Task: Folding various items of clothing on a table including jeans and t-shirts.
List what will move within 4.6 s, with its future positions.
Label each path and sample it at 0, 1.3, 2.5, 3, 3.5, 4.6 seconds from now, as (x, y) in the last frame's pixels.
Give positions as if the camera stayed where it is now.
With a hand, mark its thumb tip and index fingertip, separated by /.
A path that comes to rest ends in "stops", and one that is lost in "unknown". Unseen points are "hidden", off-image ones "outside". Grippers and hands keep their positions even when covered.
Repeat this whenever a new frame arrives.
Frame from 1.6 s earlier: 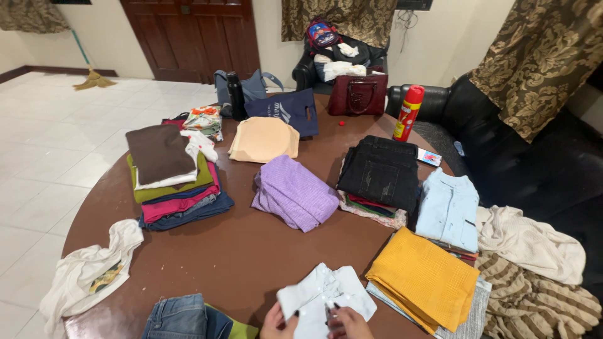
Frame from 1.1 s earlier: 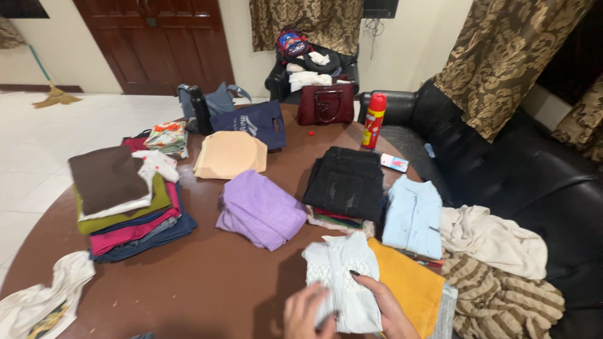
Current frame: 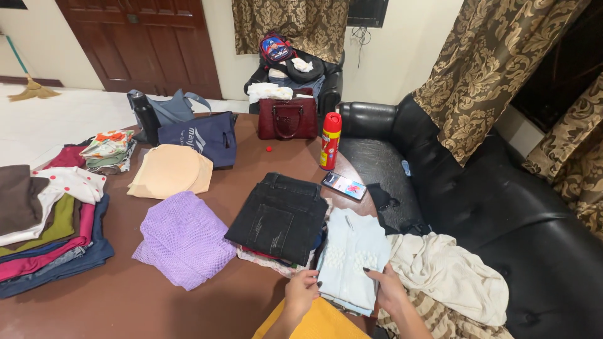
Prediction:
white printed t-shirt: outside outside outside outside outside (170, 315)
left hand: (317, 285)/(317, 272) (347, 318)/(345, 285) outside outside outside (56, 302)/(57, 287)
right hand: (367, 271)/(371, 255) (345, 262)/(344, 240) outside outside outside (237, 262)/(229, 250)

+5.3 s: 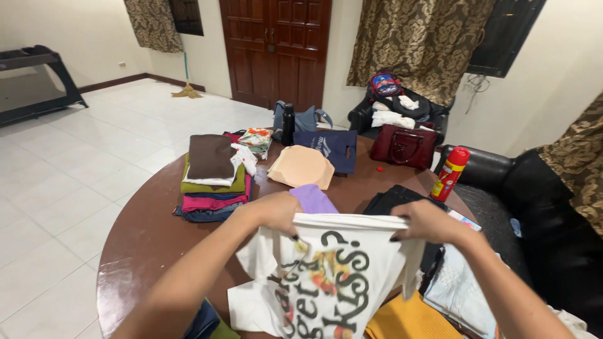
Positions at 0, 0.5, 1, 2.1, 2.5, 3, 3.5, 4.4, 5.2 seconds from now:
white printed t-shirt: (325, 273) (332, 224) (331, 229) (278, 274) (282, 297) (301, 287) (307, 297) (277, 331) outside
left hand: (298, 234)/(303, 223) (214, 179)/(214, 181) (161, 171)/(173, 171) (113, 220)/(120, 227) (163, 263)/(187, 270) (173, 254)/(181, 251) (167, 246)/(177, 245) (141, 319)/(134, 330) outside
right hand: (393, 240)/(394, 228) (460, 189)/(449, 181) (472, 181)/(467, 179) (435, 241)/(425, 240) (388, 305)/(376, 302) (399, 298)/(395, 295) (446, 272)/(439, 270) outside/(408, 329) outside

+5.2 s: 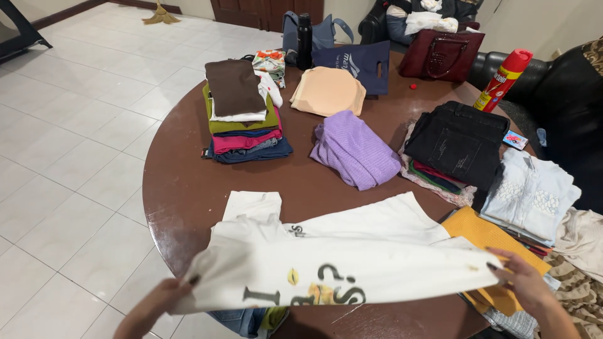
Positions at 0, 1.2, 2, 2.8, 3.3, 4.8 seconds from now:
white printed t-shirt: (334, 264) (339, 261) (334, 262) (336, 246) (344, 89) (347, 203)
left hand: (189, 280)/(193, 284) (298, 258)/(294, 235) (316, 258)/(314, 246) (262, 239)/(259, 225) (141, 45)/(144, 26) (254, 185)/(237, 181)
right hand: (494, 269)/(488, 251) (402, 265)/(396, 241) (356, 269)/(347, 256) (413, 250)/(414, 241) (554, 89)/(561, 81) (432, 168)/(435, 158)

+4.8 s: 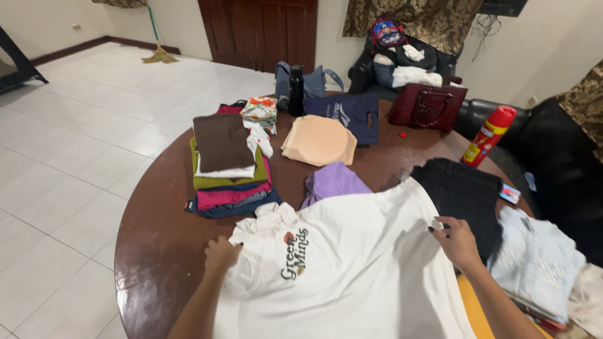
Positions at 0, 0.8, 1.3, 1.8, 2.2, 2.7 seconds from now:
white printed t-shirt: (344, 268) (337, 254) (347, 195) (373, 291) (357, 290) (362, 300)
stack of folded blue jeans and green garment: outside outside outside outside outside (171, 301)
left hand: (242, 245)/(224, 239) (195, 212)/(203, 214) (158, 106)/(158, 114) (233, 275)/(234, 271) outside (215, 318)/(229, 295)
right hand: (433, 232)/(435, 220) (476, 214)/(468, 218) (585, 168)/(591, 172) (527, 315)/(523, 311) outside/(437, 309) outside/(374, 331)

